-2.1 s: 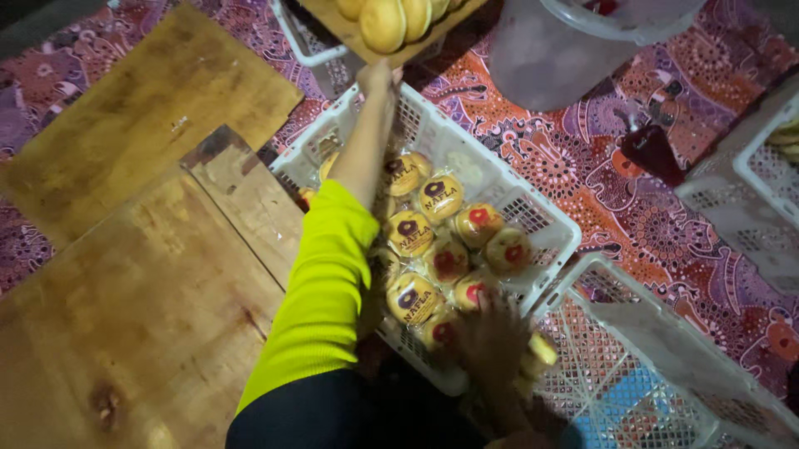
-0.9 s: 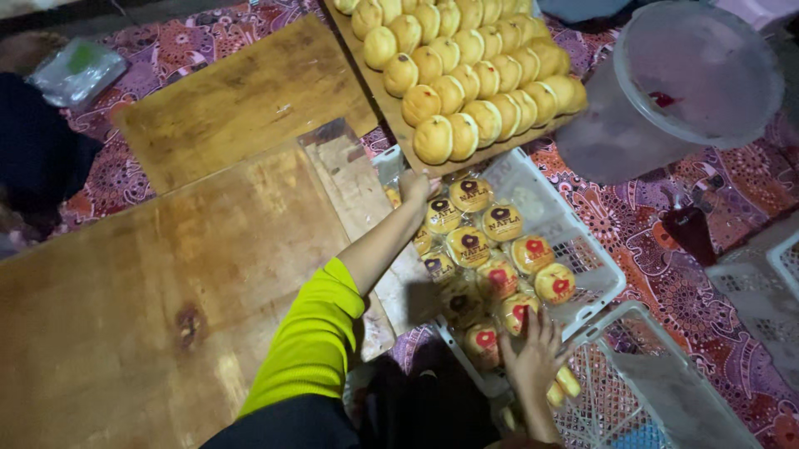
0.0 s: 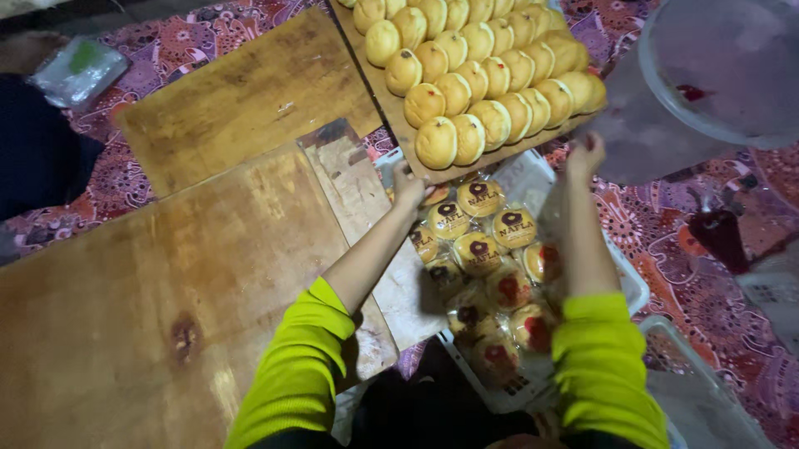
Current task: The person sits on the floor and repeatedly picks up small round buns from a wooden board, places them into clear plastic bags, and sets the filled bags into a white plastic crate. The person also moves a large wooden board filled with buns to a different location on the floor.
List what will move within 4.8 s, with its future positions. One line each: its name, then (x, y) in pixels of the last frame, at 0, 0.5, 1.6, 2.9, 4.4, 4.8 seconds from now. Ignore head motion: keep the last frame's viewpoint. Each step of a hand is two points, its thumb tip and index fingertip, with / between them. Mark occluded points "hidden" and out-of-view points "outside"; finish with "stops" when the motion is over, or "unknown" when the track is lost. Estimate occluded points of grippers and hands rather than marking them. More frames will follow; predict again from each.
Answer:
wooden board filled with buns: (472, 60) (469, 48) (465, 125) (370, 296) (323, 362) (330, 366)
large empty brown wooden board: (162, 312) (162, 312) (162, 312) (162, 312) (159, 363) (168, 362)
left hand: (427, 179)/(415, 163) (428, 178)/(421, 157) (376, 294)/(375, 273) outside outside outside
right hand: (570, 132)/(566, 135) (556, 109)/(556, 94) (538, 275)/(537, 264) outside outside outside

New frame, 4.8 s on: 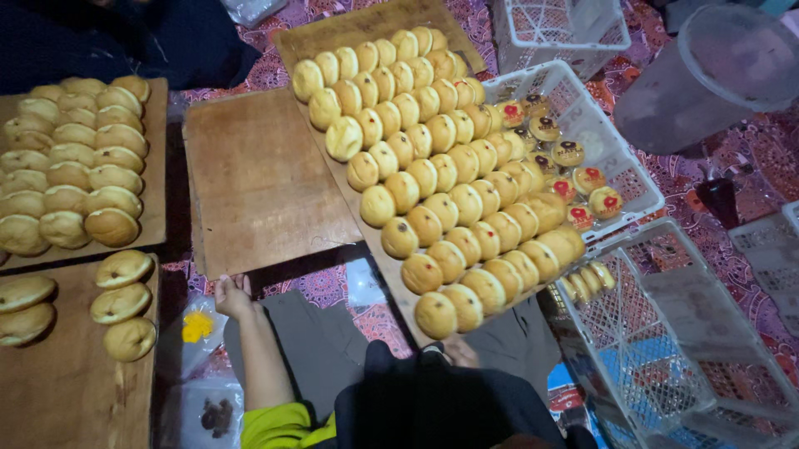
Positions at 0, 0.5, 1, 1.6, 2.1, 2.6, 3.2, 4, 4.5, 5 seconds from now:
wooden board filled with buns: (431, 172) (474, 179) (509, 172) (503, 172) (493, 169) (427, 174) (383, 159) (391, 164) (399, 166) (381, 156)
large empty brown wooden board: (287, 181) (292, 173) (307, 143) (296, 181) (300, 175) (291, 181) (267, 165) (252, 109) stops
left hand: (218, 270)/(222, 268) (218, 271)/(216, 272) (230, 239)/(217, 244) (301, 225)/(306, 229) (214, 246)/(211, 247) (219, 239)/(214, 236) (206, 267)/(207, 263) (337, 318)/(351, 319) (306, 309)/(321, 314) (261, 276)/(272, 280)
right hand: (454, 343)/(450, 340) (592, 323)/(586, 322) (643, 275)/(630, 275) (664, 245)/(647, 244) (641, 268)/(631, 265) (491, 326)/(479, 327) (540, 256)/(530, 263) (509, 220)/(494, 220) (502, 253)/(487, 252) (466, 262)/(453, 262)

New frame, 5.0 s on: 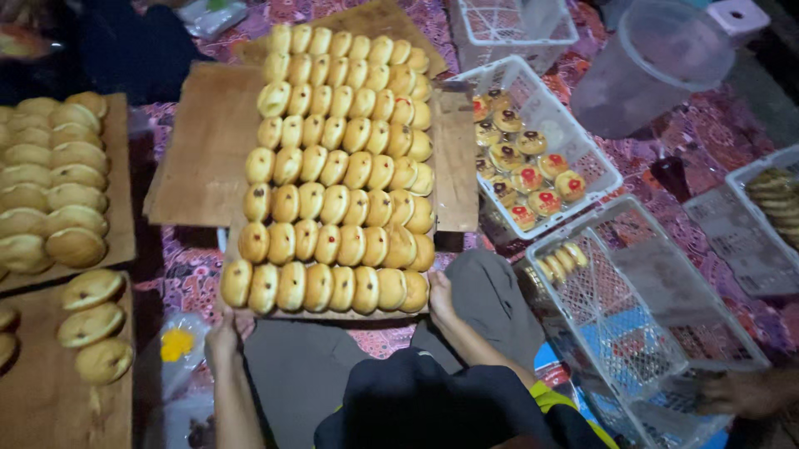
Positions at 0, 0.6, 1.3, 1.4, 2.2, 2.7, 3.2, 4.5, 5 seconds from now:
wooden board filled with buns: (340, 172) (320, 175) (306, 189) (302, 194) (288, 179) (295, 178) (328, 170) (321, 148) (318, 148)
large empty brown wooden board: (225, 147) (225, 147) (225, 147) (225, 147) (225, 147) (225, 147) (225, 147) outside outside
worn pale wooden board: (454, 160) (432, 169) (440, 166) (440, 163) (404, 155) (404, 155) hidden hidden hidden
small round bun: hidden hidden hidden hidden hidden hidden (347, 241) (289, 215) (300, 217)
small round bun: hidden hidden hidden hidden hidden hidden (308, 261) (247, 213) (257, 220)
left hand: (227, 303)/(239, 307) (327, 328)/(342, 317) (275, 336)/(280, 325) (260, 338)/(269, 328) (231, 312)/(237, 303) (215, 327)/(226, 311) (150, 255)/(175, 244) (119, 124)/(131, 151) (117, 147)/(146, 164)
right hand: (431, 267)/(420, 268) (457, 233)/(445, 232) (469, 216)/(458, 222) (472, 213)/(460, 218) (355, 18)/(362, 54) (362, 16)/(364, 58) (459, 71)/(443, 109) (492, 154)/(469, 180) (508, 176)/(475, 185)

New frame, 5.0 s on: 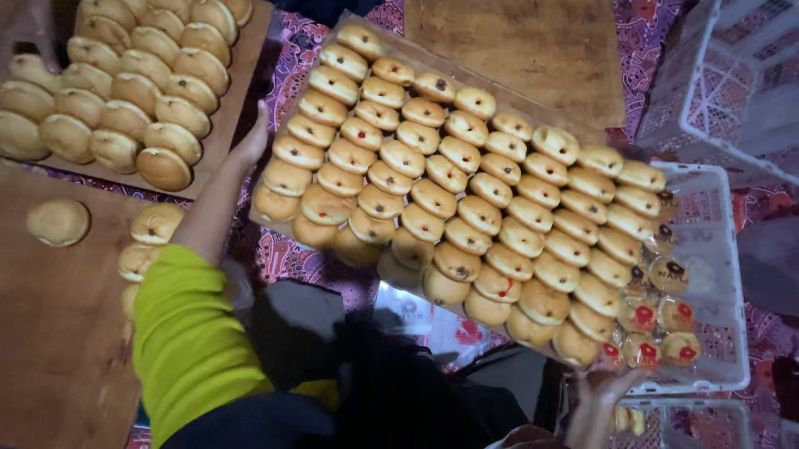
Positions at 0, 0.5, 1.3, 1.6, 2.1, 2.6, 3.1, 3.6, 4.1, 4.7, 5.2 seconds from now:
wooden board filled with buns: (459, 200) (463, 201) (462, 287) stops
large empty brown wooden board: (456, 75) (473, 92) hidden hidden hidden hidden hidden hidden hidden hidden hidden
large mostly empty plastic crate: (680, 427) (680, 427) (680, 427) (680, 427) (680, 427) (680, 427) (680, 427) outside outside stops
small round bun: (399, 269) (431, 298) (433, 327) (433, 327) (433, 327) (433, 327) (433, 327) (433, 327) (433, 327) (433, 327) (443, 317)
small round bun: (357, 248) (382, 291) (386, 323) stops
clear plastic bag with dark logo: hidden hidden hidden hidden hidden hidden hidden hidden hidden (391, 351) (366, 328)
left hand: (264, 102)/(283, 117) (247, 174)/(286, 182) outside outside (281, 443)/(268, 402) (342, 348)/(341, 328) (386, 361)/(383, 324) (386, 372)/(384, 344) (386, 346)/(380, 311) (381, 345)/(388, 335) (336, 318)/(364, 315)
right hand: (658, 370)/(603, 331) (711, 332)/(645, 292) outside outside outside (461, 431)/(465, 416) (510, 444)/(514, 430) outside (467, 406)/(465, 393) (397, 353)/(392, 338) (425, 321)/(478, 326)

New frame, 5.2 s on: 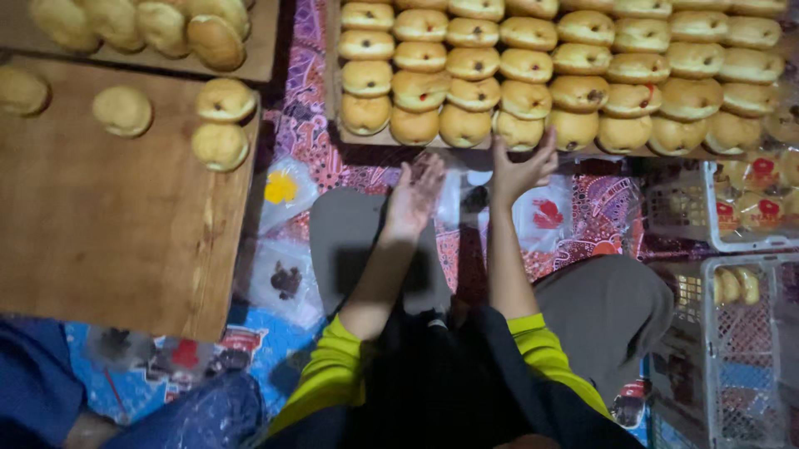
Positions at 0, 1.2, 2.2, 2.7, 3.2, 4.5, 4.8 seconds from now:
small round bun: (518, 128) (501, 284) (374, 252) (472, 273) (490, 276) stops
small round bun: (464, 126) (464, 126) (464, 126) (464, 126) (464, 126) (491, 211) (497, 188)
clear plastic bag with dark logo: (431, 175) (500, 280) (374, 256) (472, 272) (490, 276) stops
clear plastic bag with dark logo: hidden (468, 200) (468, 200) (468, 200) (465, 201) (471, 183) (492, 182)
left hand: (402, 164)/(429, 159) (493, 245)/(503, 247) (353, 272)/(350, 268) (448, 216)/(438, 188) (462, 210)/(442, 170) (464, 189)/(473, 182) (492, 198)/(497, 192)
right hand: (498, 141)/(557, 131) (527, 271)/(519, 245) (415, 252)/(413, 252) (475, 255)/(483, 245) (467, 194)/(464, 186) (474, 229)/(565, 189) (517, 234)/(579, 198)

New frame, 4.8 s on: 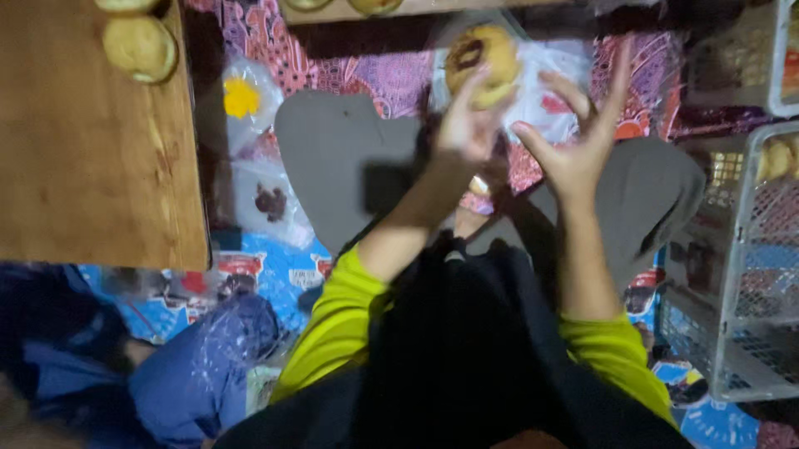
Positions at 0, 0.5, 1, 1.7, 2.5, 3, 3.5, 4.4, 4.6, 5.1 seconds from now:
small round bun: (482, 185) (505, 156) (481, 155) hidden hidden hidden (482, 161) (455, 159) (441, 155) (500, 17)
small round bun: (481, 65) (351, 117) (358, 114) (463, 190) (412, 211) (454, 153) (635, 92) stops
clear plastic bag with dark logo: (482, 185) (502, 153) (479, 155) hidden hidden hidden (482, 161) (460, 167) (439, 163) (249, 44)
clear plastic bag with dark logo: (474, 57) (346, 116) (350, 112) (460, 179) (411, 211) (454, 157) (635, 95) stops
left hand: (477, 80)/(485, 72) (346, 121)/(359, 104) (353, 125)/(367, 106) (444, 150)/(459, 149) (367, 181)/(380, 177) (416, 195)/(409, 170) (483, 155)/(486, 145) (450, 120)/(469, 126) (420, 114)/(431, 120) (273, 38)/(260, 49)
right hand: (504, 124)/(587, 66) (531, 137)/(492, 128) (477, 148)/(475, 127) (489, 157)/(483, 134) (437, 168)/(419, 167) (469, 148)/(464, 135) (534, 122)/(547, 89) (492, 173)/(465, 160) (475, 168)/(466, 160) (541, 21)/(532, 21)

